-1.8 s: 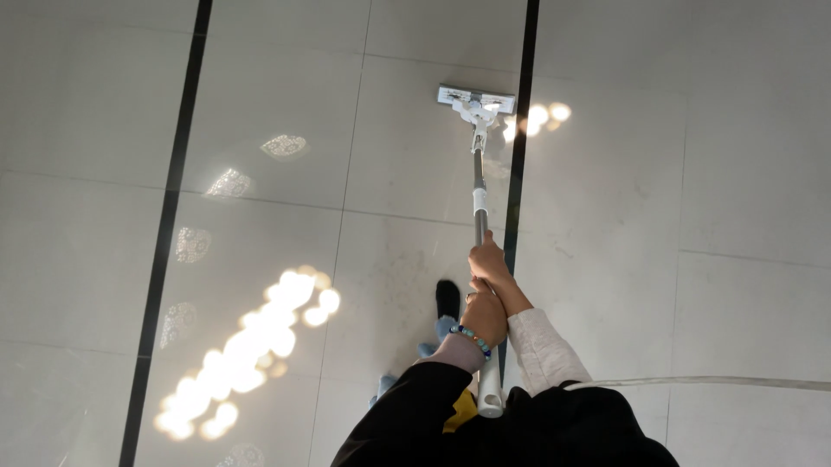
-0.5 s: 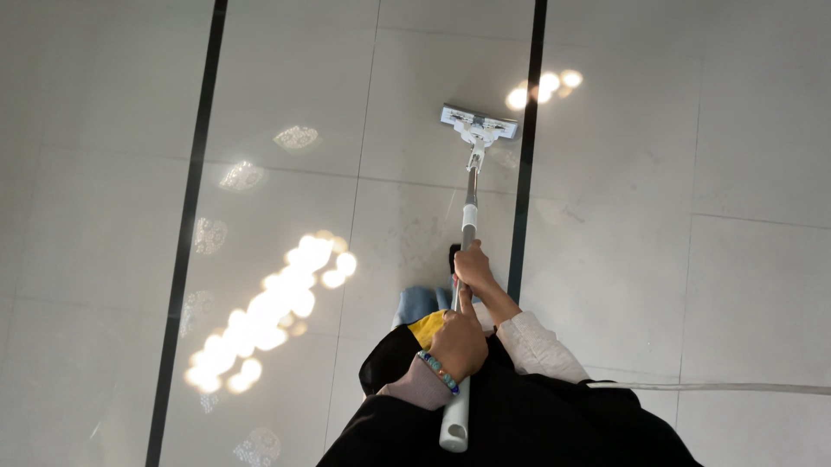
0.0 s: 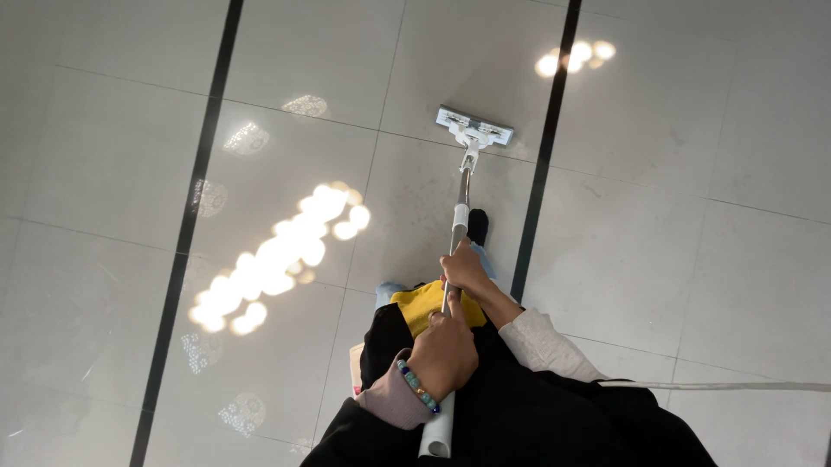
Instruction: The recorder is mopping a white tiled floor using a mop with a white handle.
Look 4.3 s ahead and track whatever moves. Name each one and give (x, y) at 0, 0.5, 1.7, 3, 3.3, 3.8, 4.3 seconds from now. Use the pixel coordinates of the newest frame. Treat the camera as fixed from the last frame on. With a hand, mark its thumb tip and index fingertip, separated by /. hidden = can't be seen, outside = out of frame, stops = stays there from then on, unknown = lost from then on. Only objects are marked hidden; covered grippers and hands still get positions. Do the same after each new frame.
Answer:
white and grey flat mop: (461, 215) (463, 207) (459, 195) (445, 222) (448, 218) (456, 172) (455, 182)
left hand: (465, 338)/(443, 291) (479, 331)/(449, 288) (452, 326)/(441, 277) (434, 361)/(426, 309) (452, 360)/(444, 308) (460, 291)/(450, 250) (456, 323)/(445, 271)
right hand: (444, 260)/(463, 243) (447, 257)/(465, 235) (438, 244)/(465, 225) (423, 273)/(433, 261) (432, 264)/(434, 267) (441, 215)/(444, 216) (441, 220)/(450, 214)

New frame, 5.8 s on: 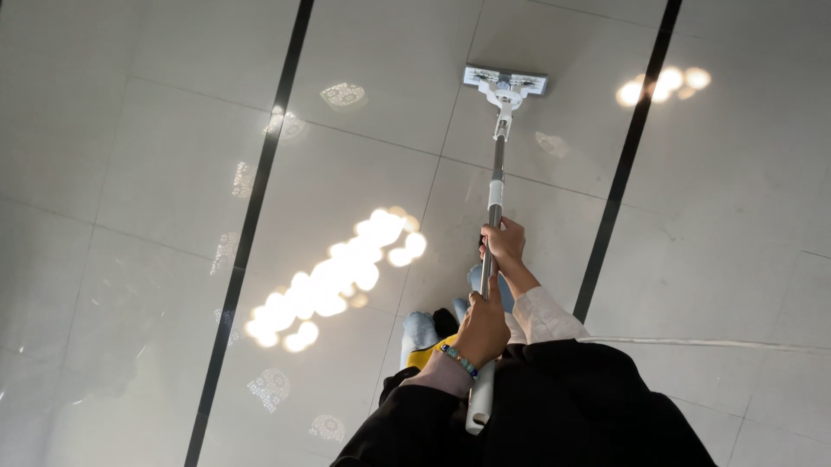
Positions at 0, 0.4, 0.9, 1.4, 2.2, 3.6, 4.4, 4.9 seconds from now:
white and grey flat mop: (496, 193) (497, 195) (491, 194) (486, 232) (504, 262) (533, 200) (500, 278) (513, 269)
left hand: (496, 325)/(485, 273) (520, 325)/(489, 279) (512, 337)/(501, 292) (468, 370)/(480, 344) (475, 405)/(507, 379) (509, 328)/(522, 316) (477, 407)/(481, 393) (496, 415)/(501, 394)
right hand: (484, 230)/(486, 227) (487, 232)/(497, 219) (481, 229)/(496, 204) (455, 264)/(487, 240) (477, 296)/(502, 273) (505, 237)/(532, 220) (476, 316)/(505, 288) (496, 310)/(518, 284)

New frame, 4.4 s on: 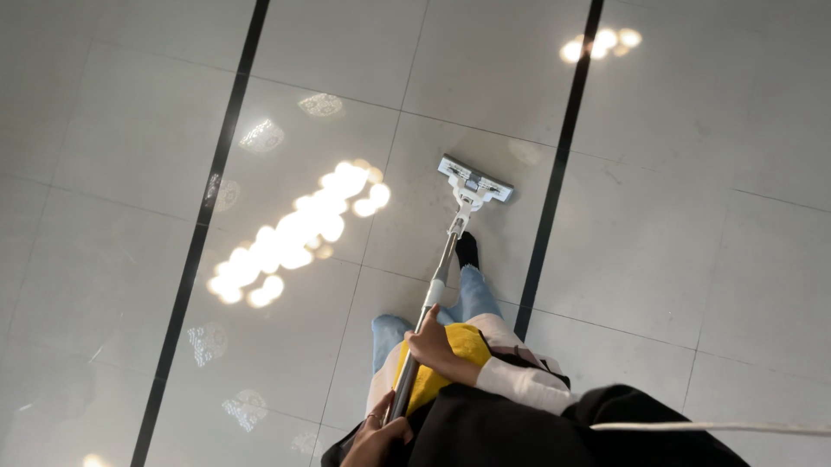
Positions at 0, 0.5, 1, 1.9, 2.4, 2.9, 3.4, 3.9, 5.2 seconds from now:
white and grey flat mop: (434, 293) (438, 289) (446, 222) (422, 279) (418, 319) (427, 297) (432, 224) (416, 269) (440, 217)
left hand: (401, 431)/(406, 417) (414, 442)/(418, 421) (429, 371)/(442, 351) (414, 444)/(412, 431) outside (407, 454)/(405, 426) (424, 356)/(417, 303) (396, 437)/(400, 393) (454, 349)/(454, 324)
right hand: (411, 333)/(443, 302) (417, 334)/(446, 302) (433, 255)/(455, 232) (409, 316)/(433, 284) (399, 363)/(428, 326) (410, 343)/(434, 305) (418, 258)/(433, 233) (399, 309)/(432, 276) (436, 244)/(456, 217)

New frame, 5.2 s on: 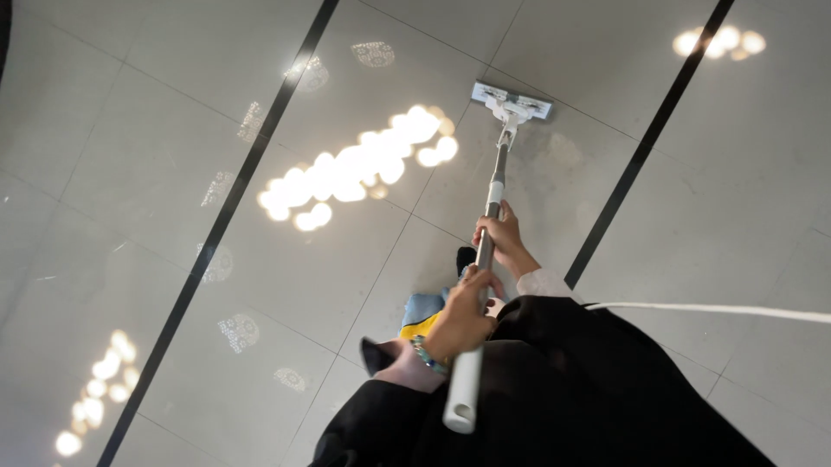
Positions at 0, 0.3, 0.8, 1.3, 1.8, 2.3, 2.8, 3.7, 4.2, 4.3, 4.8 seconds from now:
white and grey flat mop: (495, 193) (512, 200) (515, 177) (522, 183) (521, 189) (522, 187) (520, 185) (517, 191) (535, 209) (541, 210) (559, 202)
left hand: (493, 321)/(499, 296) (506, 324)/(509, 290) (515, 252)/(514, 230) (519, 253)/(514, 217) (516, 267)/(514, 224) (517, 263)/(514, 222) (508, 255)/(516, 218) (512, 248)/(511, 212) (522, 271)/(528, 243) (532, 275)/(533, 265) (558, 271)/(565, 269)
right hand: (479, 222)/(502, 200) (491, 240)/(509, 219) (485, 280)/(489, 266) (494, 303)/(520, 277) (499, 311)/(525, 285) (493, 310)/(519, 284) (490, 308)/(513, 280) (472, 318)/(503, 292) (507, 322)/(526, 309) (519, 323)/(533, 309) (533, 314)/(553, 294)

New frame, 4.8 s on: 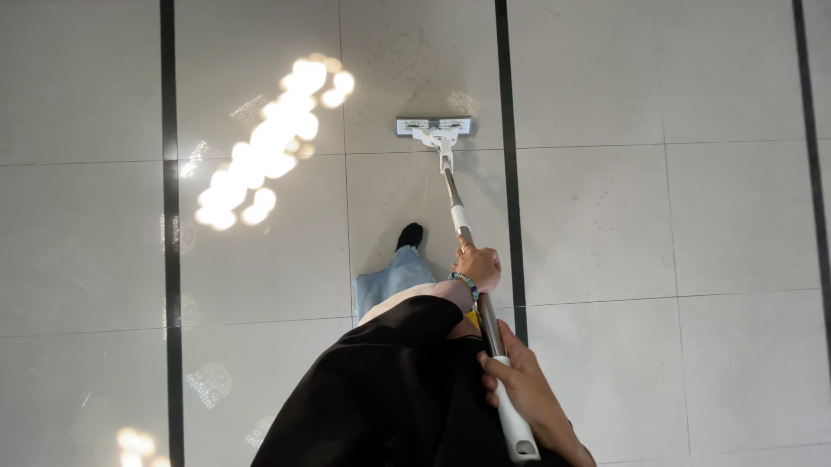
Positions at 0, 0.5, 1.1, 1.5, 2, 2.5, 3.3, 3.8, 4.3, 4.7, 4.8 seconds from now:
white and grey flat mop: (460, 217) (448, 202) (459, 192) (459, 192) (467, 197) (466, 200) (457, 202) (448, 177) (442, 169) (442, 186) (439, 188)
left hand: (493, 276)/(499, 270) (468, 259)/(473, 218) (478, 258)/(491, 212) (485, 259)/(498, 226) (501, 254)/(497, 241) (508, 266)/(480, 230) (505, 278)/(500, 265) (475, 232)/(473, 220) (470, 228)/(467, 218) (461, 247)/(458, 234) (460, 251)/(457, 234)
right hand: (480, 359)/(493, 317) (454, 346)/(470, 303) (468, 344)/(486, 298) (477, 341)/(491, 298) (491, 336)/(503, 306) (497, 333)/(504, 297) (508, 374)/(513, 313) (457, 313)/(472, 268) (454, 306)/(470, 262) (451, 318)/(468, 277) (451, 317)/(468, 277)

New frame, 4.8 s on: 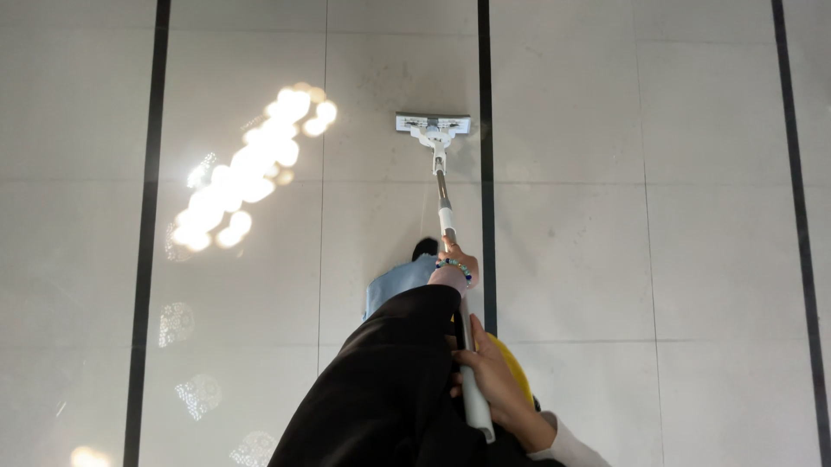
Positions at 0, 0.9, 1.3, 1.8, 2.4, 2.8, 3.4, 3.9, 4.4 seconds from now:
white and grey flat mop: (447, 221) (425, 234) (415, 233) (418, 216) (414, 230) (410, 240) (409, 250) stops
left hand: (462, 283)/(459, 265) (454, 279)/(446, 253) (439, 282)/(447, 272) (442, 266)/(447, 257) (437, 281)/(428, 262) (433, 295)/(425, 273) (430, 302)/(429, 282) (435, 300)/(440, 286) (440, 307)/(442, 287)
right hand: (458, 358)/(475, 315) (439, 391)/(460, 330) (426, 381)/(444, 328) (429, 351)/(447, 304) (431, 372)/(446, 326) (429, 380)/(443, 341) (424, 389)/(428, 352) (419, 390)/(440, 340) (424, 393)/(440, 338)

